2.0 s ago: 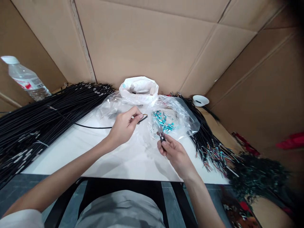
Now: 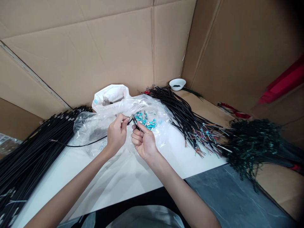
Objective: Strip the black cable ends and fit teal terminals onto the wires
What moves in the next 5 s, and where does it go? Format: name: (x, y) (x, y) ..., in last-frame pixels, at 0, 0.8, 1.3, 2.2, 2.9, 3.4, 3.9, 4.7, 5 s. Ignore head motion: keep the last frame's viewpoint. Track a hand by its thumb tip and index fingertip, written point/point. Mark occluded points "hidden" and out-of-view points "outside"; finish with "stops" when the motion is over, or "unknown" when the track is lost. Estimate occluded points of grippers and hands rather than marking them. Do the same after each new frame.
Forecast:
small black thread snips: (136, 124) (139, 123) (142, 126) (139, 124) (138, 125) (136, 124) (140, 124) (135, 123) (134, 123)
left hand: (127, 119)/(128, 122) (133, 118)/(132, 121) (131, 117)/(131, 120) (130, 117)/(130, 121) (129, 116)/(128, 119) (129, 117)/(129, 120) (131, 116)/(131, 118) stops

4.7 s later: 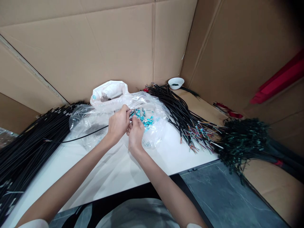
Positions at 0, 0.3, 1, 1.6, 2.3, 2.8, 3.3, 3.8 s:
small black thread snips: (133, 118) (132, 118) (132, 118) (134, 117) (138, 121) (136, 109) (135, 113) (136, 114)
black cable with stripped ends: (90, 134) (88, 133) (83, 130) (80, 129) (79, 131) (73, 132) (66, 140) (88, 137)
left hand: (130, 111)/(129, 114) (131, 111)/(130, 113) (129, 112)/(128, 111) (130, 110)/(129, 110) (127, 109)/(127, 107) (125, 114)/(126, 116) (112, 117)/(113, 121) (111, 125)/(117, 125)
right hand: (134, 115)/(132, 122) (134, 114)/(132, 122) (133, 113)/(131, 119) (135, 116)/(135, 118) (140, 117)/(136, 122) (130, 110)/(133, 113) (126, 110)/(129, 110) (133, 113)/(132, 114)

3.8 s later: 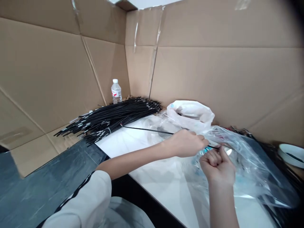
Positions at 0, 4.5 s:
small black thread snips: (225, 151) (212, 152)
right hand: (219, 147)/(222, 149) (212, 150)/(212, 152)

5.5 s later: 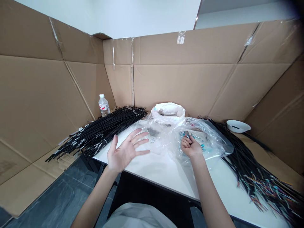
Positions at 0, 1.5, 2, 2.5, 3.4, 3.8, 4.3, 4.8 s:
small black thread snips: (188, 136) (149, 126) (158, 120) (183, 102) (181, 91) (170, 98) (179, 100) (202, 97)
black cable with white-marked ends: hidden (105, 79) (116, 74) (124, 71) (123, 90) (125, 90) (131, 88) (120, 93)
left hand: (115, 133)/(140, 128) (118, 90)/(118, 90) unknown
right hand: (187, 136)/(189, 135) (143, 125)/(145, 132) (151, 121)/(151, 128) (174, 98)/(175, 108) (175, 91)/(173, 96) (169, 98)/(169, 105) (174, 103)/(184, 109) (197, 100)/(202, 109)

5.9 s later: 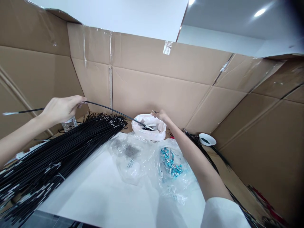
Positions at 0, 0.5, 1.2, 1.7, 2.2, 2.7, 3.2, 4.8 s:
small black thread snips: (155, 113) (158, 131) (134, 156) (128, 167) (128, 164) (121, 161) (118, 160) (115, 160)
black cable with white-marked ends: (86, 101) (87, 110) (94, 135) (93, 137) (94, 140) (92, 141) (91, 139) (88, 143)
left hand: (78, 102)/(83, 100) (77, 110)/(83, 107) (93, 133)/(93, 129) (118, 170)/(117, 174) (118, 168)/(117, 177) (118, 173)/(115, 182) (115, 174)/(111, 181) (108, 171)/(106, 178)
right hand: (150, 113)/(154, 117) (146, 140)/(150, 139) (122, 165)/(128, 168) (113, 173)/(119, 177) (116, 171)/(120, 173) (115, 173)/(119, 175) (114, 172)/(121, 171) (111, 166)/(118, 169)

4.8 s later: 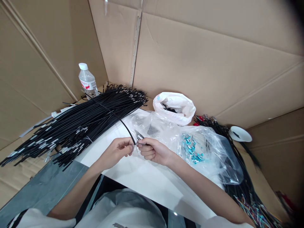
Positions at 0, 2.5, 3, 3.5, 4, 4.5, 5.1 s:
small black thread snips: (141, 137) (155, 128) (160, 127) (173, 120) (174, 112) (180, 108) (179, 108)
black cable with white-marked ends: (113, 114) (118, 118) (120, 119) (125, 106) (125, 111) (124, 115) (119, 121)
right hand: (138, 143)/(144, 146) (149, 133)/(156, 139) (153, 133)/(159, 138) (163, 119)/(163, 128) (168, 116)/(173, 124) (176, 111)/(175, 120) (175, 111)/(171, 118)

